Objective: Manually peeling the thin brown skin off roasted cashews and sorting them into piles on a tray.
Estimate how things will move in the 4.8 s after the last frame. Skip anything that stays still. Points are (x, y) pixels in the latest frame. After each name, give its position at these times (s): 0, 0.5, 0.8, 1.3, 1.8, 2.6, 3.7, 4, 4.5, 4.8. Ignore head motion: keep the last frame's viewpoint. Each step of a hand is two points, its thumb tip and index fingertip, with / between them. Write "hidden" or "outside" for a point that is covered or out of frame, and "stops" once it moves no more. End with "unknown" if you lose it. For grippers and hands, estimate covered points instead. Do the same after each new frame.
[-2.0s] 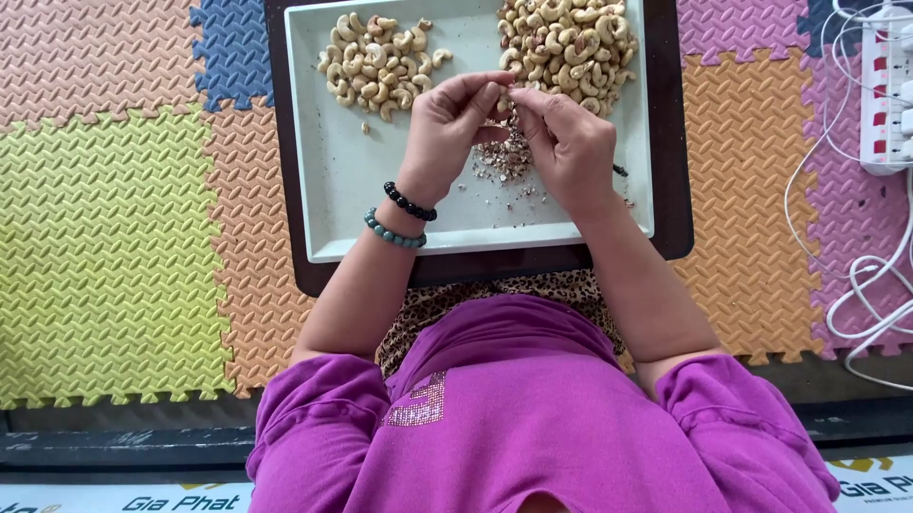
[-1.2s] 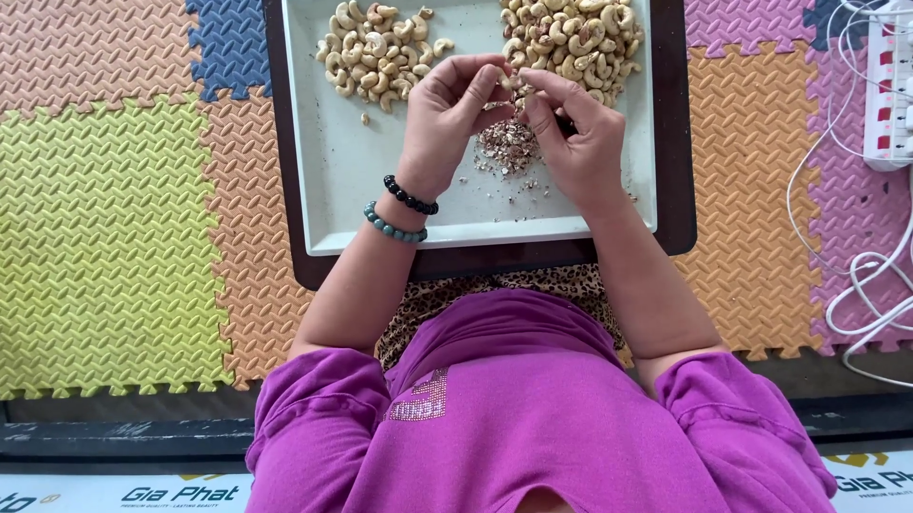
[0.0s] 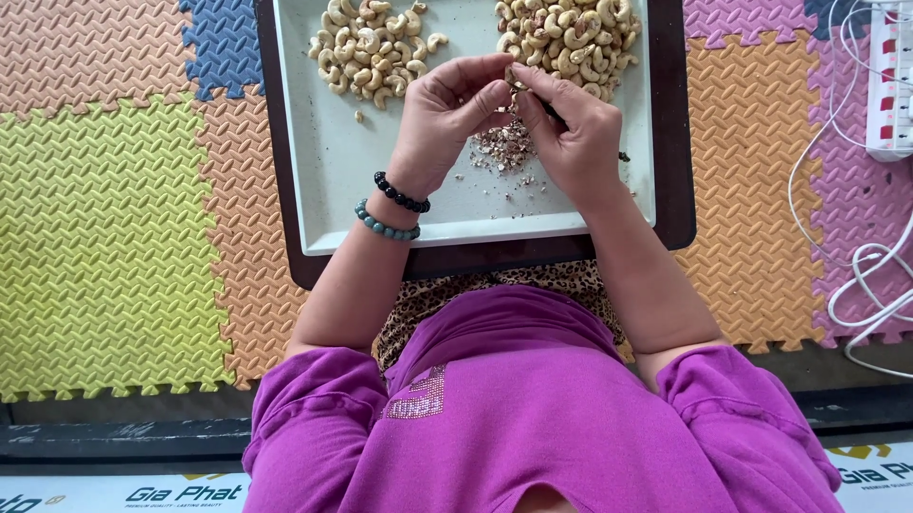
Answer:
small black-handled knife: (556, 117) (562, 119) (560, 120) (559, 117) (561, 116) (591, 109) (578, 95) stops
cashew nut: (512, 77) (511, 79) (512, 85) (513, 76) (512, 72) (446, 41) (445, 28) stops
left hand: (502, 92)/(507, 59) (498, 91)/(508, 61) (500, 94)/(509, 72) (503, 93)/(510, 65) (493, 80)/(506, 61) (435, 41)/(442, 35) (528, 103)/(535, 73) (526, 102)/(524, 81) (533, 111)/(534, 71) (526, 106)/(531, 58)
right hand: (516, 99)/(519, 68) (516, 101)/(520, 71) (521, 91)/(519, 76) (519, 92)/(519, 70) (519, 97)/(521, 63) (555, 74)/(555, 54) (532, 94)/(578, 25) (528, 91)/(587, 13) (534, 93)/(586, 22) (540, 82)/(576, 30)

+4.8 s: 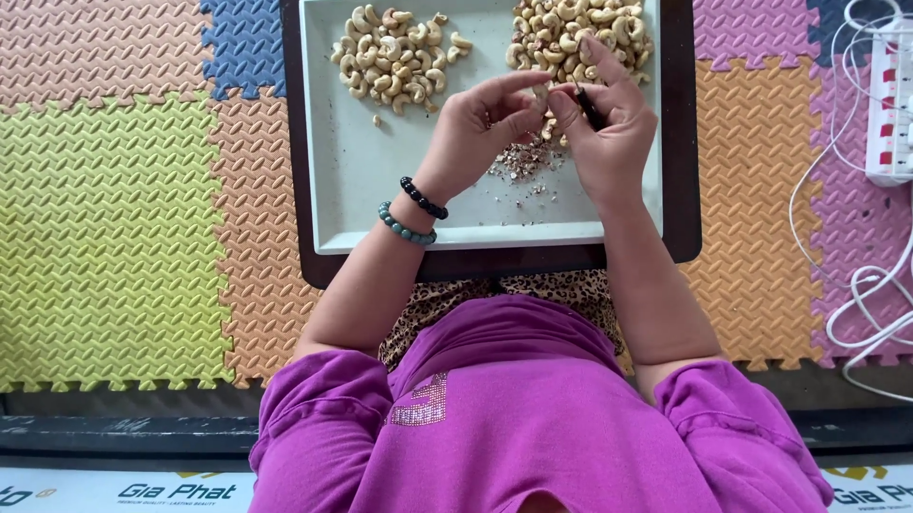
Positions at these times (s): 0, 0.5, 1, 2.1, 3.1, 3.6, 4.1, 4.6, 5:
small black-handled knife: (591, 111) (568, 129) (565, 128) (581, 121) (568, 127) stops
cashew nut: (542, 94) (518, 80) (518, 85) (525, 93) (515, 84) stops
left hand: (535, 119)/(542, 74) (520, 103)/(519, 61) (517, 108)/(522, 68) (522, 111)/(532, 71) (518, 107)/(512, 72) (522, 109)/(508, 83) (522, 110)/(513, 74) (521, 114)/(521, 79) (520, 114)/(519, 79)
right hand: (549, 97)/(585, 49) (529, 111)/(534, 72) (529, 111)/(529, 81) (541, 100)/(540, 88) (528, 108)/(531, 80) stops

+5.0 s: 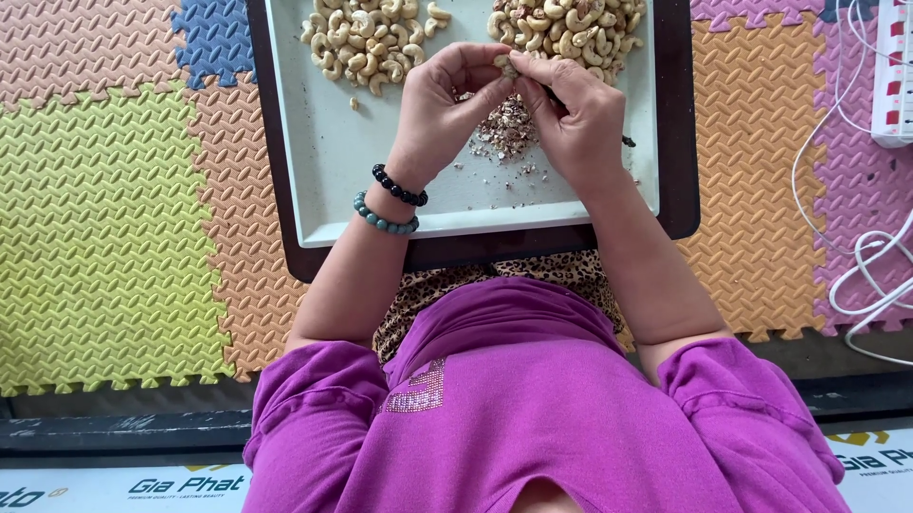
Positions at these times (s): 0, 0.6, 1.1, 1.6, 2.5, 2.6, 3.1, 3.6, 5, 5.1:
left hand: (509, 91)/(507, 53) (509, 89)/(506, 51) (513, 89)/(510, 51) (514, 90)/(513, 52) (502, 80)/(499, 51) (505, 85)/(505, 55) (502, 82)/(503, 52) stops

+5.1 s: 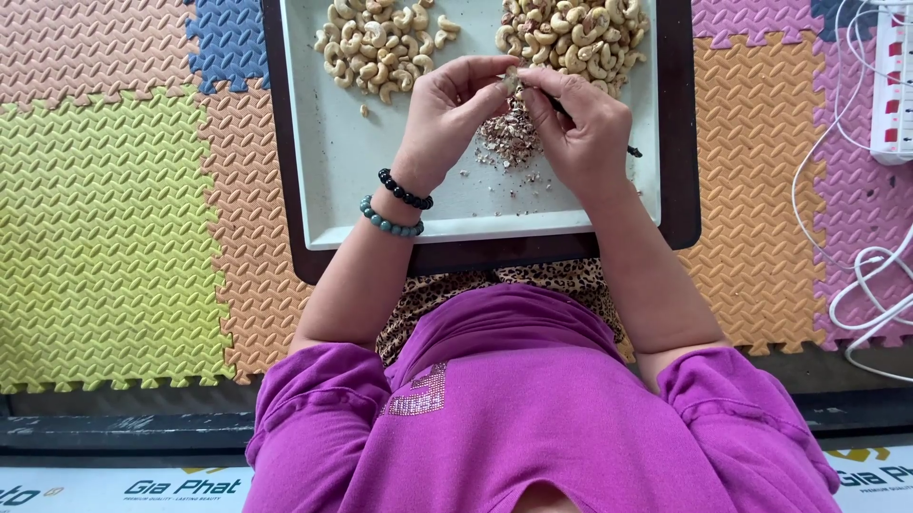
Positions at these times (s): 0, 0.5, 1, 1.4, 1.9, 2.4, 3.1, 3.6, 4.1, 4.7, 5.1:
left hand: (506, 90)/(513, 62) (504, 97)/(513, 63) (513, 103)/(512, 57) (516, 112)/(518, 69) (511, 105)/(520, 70) (511, 103)/(512, 61) (517, 104)/(513, 58) (513, 104)/(514, 63) (503, 83)/(510, 60) stops
right hand: (526, 94)/(526, 71) (526, 96)/(524, 74) (520, 104)/(525, 70) (526, 99)/(529, 77) (529, 91)/(525, 75) (523, 101)/(523, 76) (527, 99)/(527, 76) (513, 110)/(525, 81) (523, 98)/(525, 70) stops

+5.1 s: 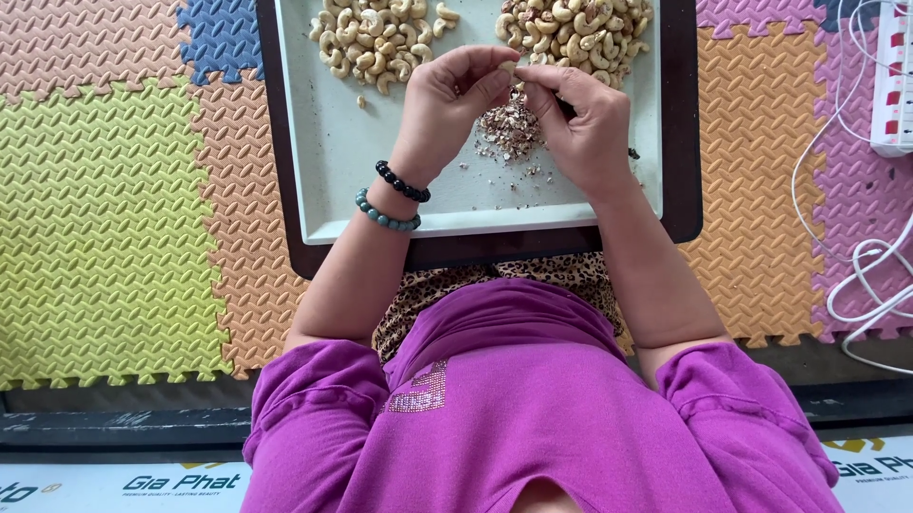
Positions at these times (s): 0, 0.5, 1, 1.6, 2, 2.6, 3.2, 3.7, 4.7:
small black-handled knife: (566, 110) (573, 104) (565, 109) (585, 108) (574, 103) (571, 108) (575, 103) (568, 107) (566, 114)
left hand: (506, 81)/(513, 57) (502, 77)/(513, 49) (500, 78)/(515, 59) (494, 80)/(512, 67) (502, 75)/(519, 57) (513, 80)/(525, 55) (500, 69)/(511, 38) (512, 85)/(510, 32) (512, 94)/(514, 44)
right hand: (526, 91)/(519, 69) (526, 89)/(531, 53) (519, 94)/(523, 56) (528, 82)/(519, 50) (538, 78)/(537, 41) (527, 82)/(523, 60) (534, 80)/(538, 45) (526, 87)/(526, 56) (518, 100)/(522, 68)

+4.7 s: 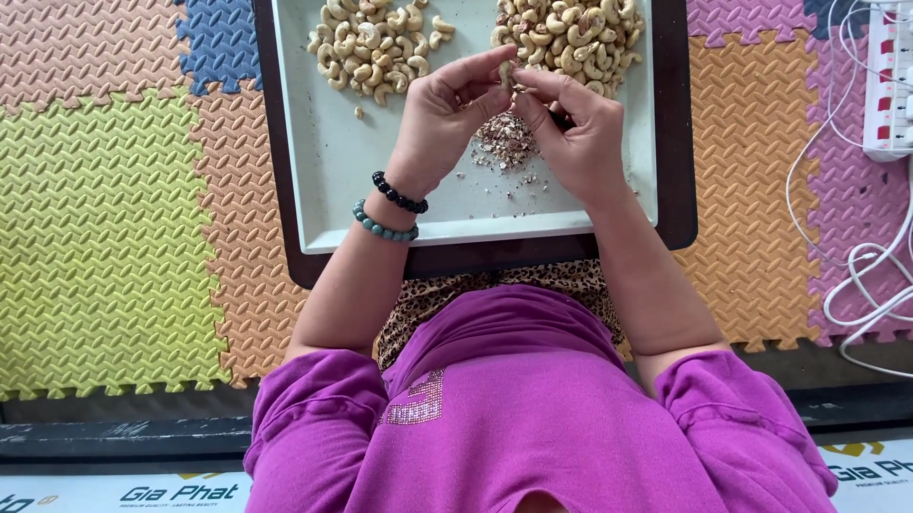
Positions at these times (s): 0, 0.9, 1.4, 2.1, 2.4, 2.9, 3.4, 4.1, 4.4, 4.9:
cashew nut: (506, 76) (515, 83) (516, 92) (501, 77) stops
left hand: (508, 100)/(509, 51) (502, 98)/(519, 65) (502, 97)/(522, 73) (496, 94)/(499, 56) (495, 94)/(492, 58) (491, 84)/(493, 53) (488, 86)/(491, 52) (495, 92)/(498, 56) (488, 80)/(502, 51) (495, 95)/(501, 52)

